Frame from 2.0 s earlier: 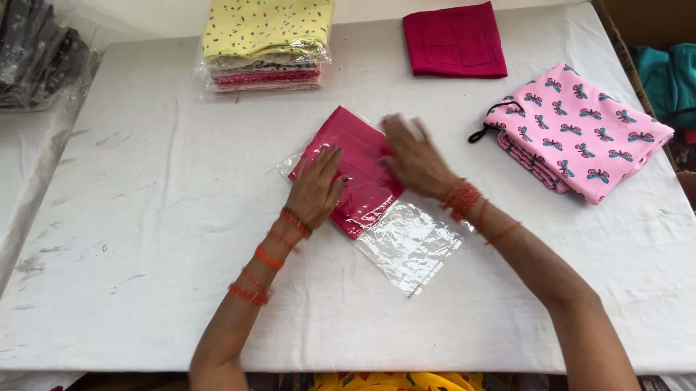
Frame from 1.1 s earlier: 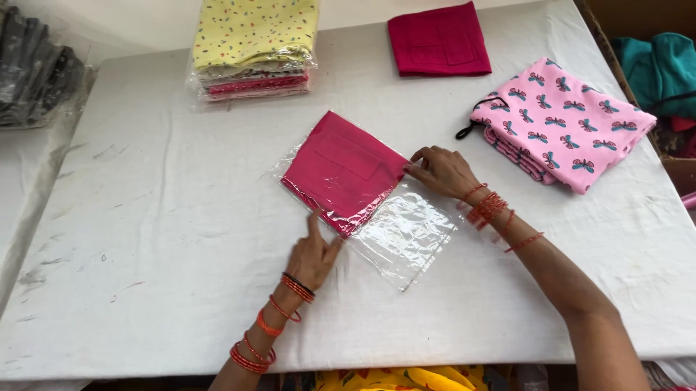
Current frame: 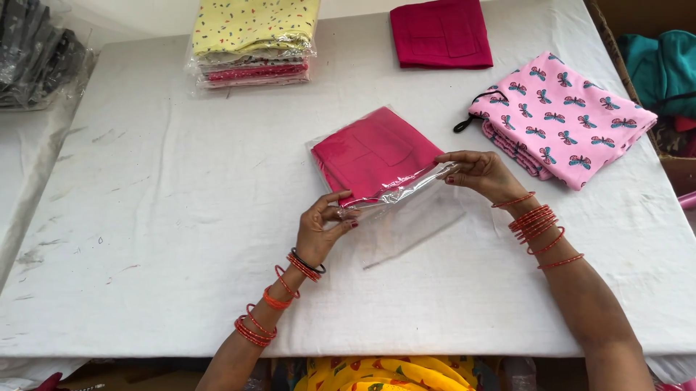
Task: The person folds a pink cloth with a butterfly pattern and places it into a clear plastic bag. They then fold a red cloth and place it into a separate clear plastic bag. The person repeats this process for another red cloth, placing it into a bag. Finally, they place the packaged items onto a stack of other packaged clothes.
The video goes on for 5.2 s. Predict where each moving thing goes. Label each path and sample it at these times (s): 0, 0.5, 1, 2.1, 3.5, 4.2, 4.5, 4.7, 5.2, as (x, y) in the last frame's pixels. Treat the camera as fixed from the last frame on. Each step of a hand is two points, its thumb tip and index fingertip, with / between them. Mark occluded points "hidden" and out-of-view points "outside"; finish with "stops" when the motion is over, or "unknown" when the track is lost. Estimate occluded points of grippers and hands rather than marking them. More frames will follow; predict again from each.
magenta garment in clear plastic bag: (376, 157) (368, 136) (370, 168) (371, 165) (367, 120) (412, 36) (379, 64) (391, 57) (399, 45)
folded magenta garment with pocket: (439, 35) (439, 35) (439, 35) (439, 35) (441, 34) outside (566, 77) (544, 115) (551, 121)
left hand: (354, 222)/(349, 192) (315, 159)/(321, 148) (319, 217)/(326, 207) (345, 208)/(329, 190) (327, 105)/(321, 98) (367, 16)/(367, 7) (343, 51)/(323, 47) (371, 49)/(333, 29) (365, 81)/(389, 62)
right hand: (449, 179)/(437, 158) (432, 148)/(431, 142) (445, 203)/(427, 201) (397, 165)/(414, 146) (429, 64)/(419, 42) outside (603, 91)/(603, 70) (551, 148)/(544, 121) (528, 159)/(526, 134)

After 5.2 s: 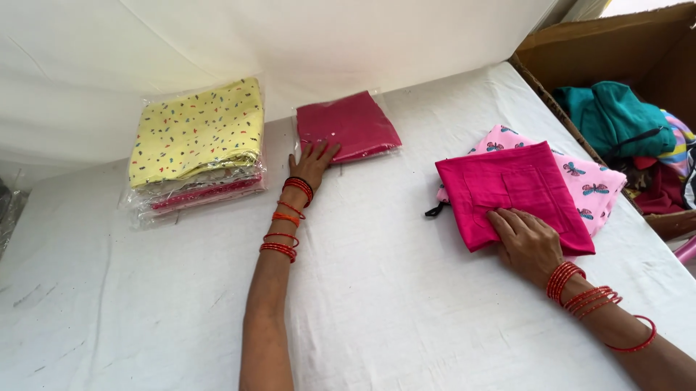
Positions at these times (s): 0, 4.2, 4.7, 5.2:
magenta garment in clear plastic bag: (347, 128) (325, 167) stops
folded magenta garment with pocket: (513, 199) (442, 299) stops
clear plastic bag: hidden hidden (603, 240) (341, 304)
left hand: (318, 166)/(340, 145) (328, 297)/(326, 276) (332, 299)/(326, 270) (184, 336)/(215, 293)

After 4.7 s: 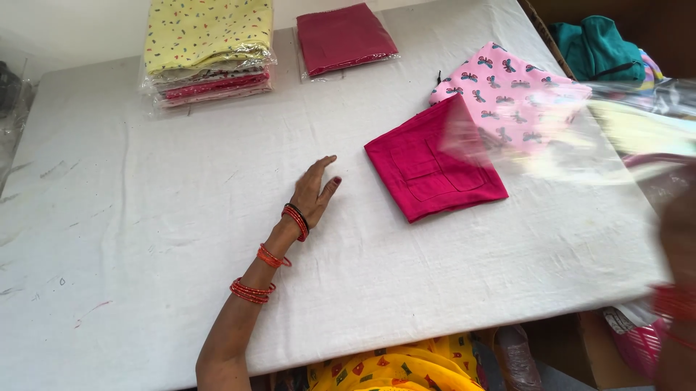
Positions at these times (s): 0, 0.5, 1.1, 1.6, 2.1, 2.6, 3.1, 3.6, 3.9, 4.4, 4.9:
clear plastic bag: (576, 130) (347, 182) (277, 182) (303, 210) (254, 179) (248, 193) (252, 197) (262, 194) (263, 199) (271, 199) (283, 194)
left hand: (340, 180)/(334, 160) (218, 182)/(238, 167) (213, 218)/(159, 190) (372, 355)/(380, 315) (315, 226)/(306, 201) (329, 229)/(318, 201) (307, 204)/(305, 202) (316, 199)/(317, 198) (329, 203)/(316, 196) (338, 205)/(342, 192) (348, 200)/(356, 174)
right hand: (670, 161)/(657, 164) (397, 186)/(395, 175) (391, 192)/(387, 165) (372, 267)/(342, 247) (391, 217)/(367, 210) (356, 222)/(348, 207) (353, 220)/(340, 203) (355, 227)/(342, 207) (455, 144)/(473, 118) (459, 156)/(490, 119) (464, 141)/(480, 114)

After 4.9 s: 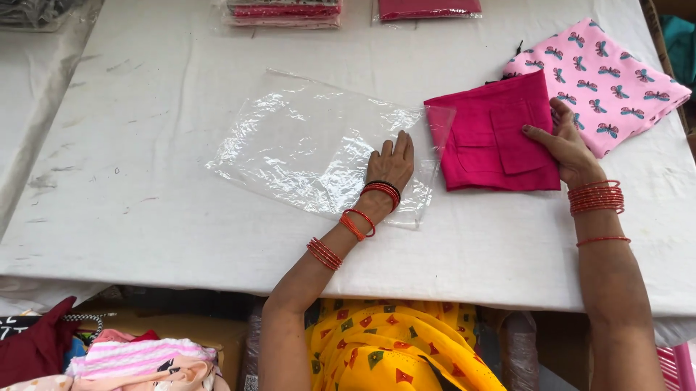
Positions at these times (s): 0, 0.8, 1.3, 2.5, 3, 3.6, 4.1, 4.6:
folded magenta garment with pocket: (495, 136) (462, 109) (469, 169) (449, 166) (377, 162) (329, 124) (342, 130) (329, 137)
clear plastic bag: (326, 147) (317, 151) (326, 153) (335, 145) (357, 148) (365, 151) (374, 160) (353, 164)
left hand: (389, 166)/(403, 141) (395, 178)/(396, 169) (397, 169)/(403, 144) (399, 171)/(419, 119) (421, 179)/(440, 126) (421, 190)/(449, 136) (413, 208)/(417, 166) (347, 225)/(326, 224)
right hand: (526, 127)/(550, 101) (510, 106)/(534, 46) (505, 174)/(522, 147) (479, 187)/(479, 162) (420, 180)/(426, 157) (399, 160)/(392, 153) (456, 175)/(443, 170) (404, 118)/(414, 104)

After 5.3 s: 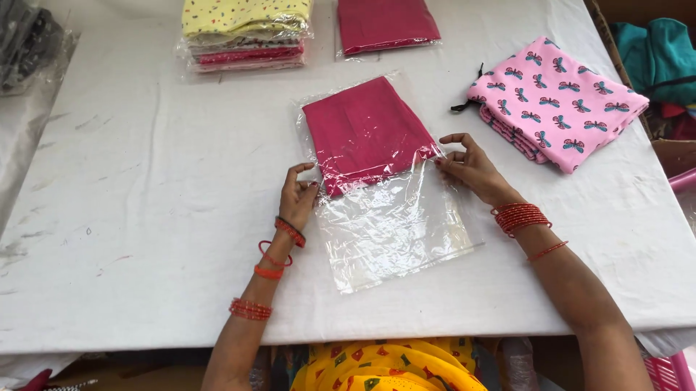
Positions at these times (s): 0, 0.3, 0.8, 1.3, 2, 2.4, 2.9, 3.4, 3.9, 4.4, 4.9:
folded magenta garment with pocket: (367, 135) (368, 130) (372, 130) (369, 124) (373, 151) (378, 158) (392, 152) (392, 164) (392, 171) (387, 170) (398, 173)
clear plastic bag: (381, 179) (379, 177) (381, 163) (373, 136) (375, 155) (380, 162) (394, 155) (394, 167) (394, 175) (387, 173) (398, 176)
left hand: (314, 185)/(310, 162) (333, 205)/(334, 181) (329, 195)/(323, 168) (302, 166)/(303, 162) (314, 209)/(307, 201) (294, 194)/(323, 195) (346, 164)/(344, 144) (343, 173)/(341, 146) (339, 170)/(337, 142) (336, 166)/(333, 144) (340, 173)/(338, 139)
right hand: (441, 161)/(442, 143) (447, 168)/(435, 152) (458, 161)/(451, 134) (455, 135)/(451, 127) (453, 191)/(453, 183) (459, 191)/(458, 186) (481, 192)/(474, 169) (467, 127)/(443, 143) (460, 134)/(461, 117) (442, 173)/(465, 175) (448, 140)/(435, 149)

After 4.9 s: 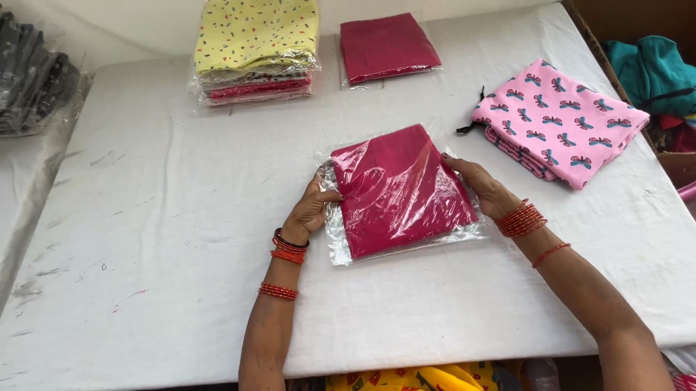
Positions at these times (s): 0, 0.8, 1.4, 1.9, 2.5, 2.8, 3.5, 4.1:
folded magenta garment with pocket: (399, 191) (408, 213) (403, 226) (381, 217) (372, 214) (398, 139) (388, 21) (386, 39)
clear plastic bag: (399, 193) (403, 214) (397, 223) (378, 217) (369, 215) (398, 139) (386, 23) (385, 39)
left hand: (343, 194)/(339, 161) (335, 184)/(341, 182) (350, 201)/(360, 196) (321, 166)/(336, 167) (295, 172)/(297, 162) (278, 164)/(275, 154) stops
right hand: (445, 157)/(434, 166) (445, 146)/(436, 156) (439, 164)/(429, 159) (434, 183)/(422, 168) (412, 189)/(411, 167) (439, 113)/(429, 87) (428, 12)/(436, 3) (432, 28)/(429, 13)

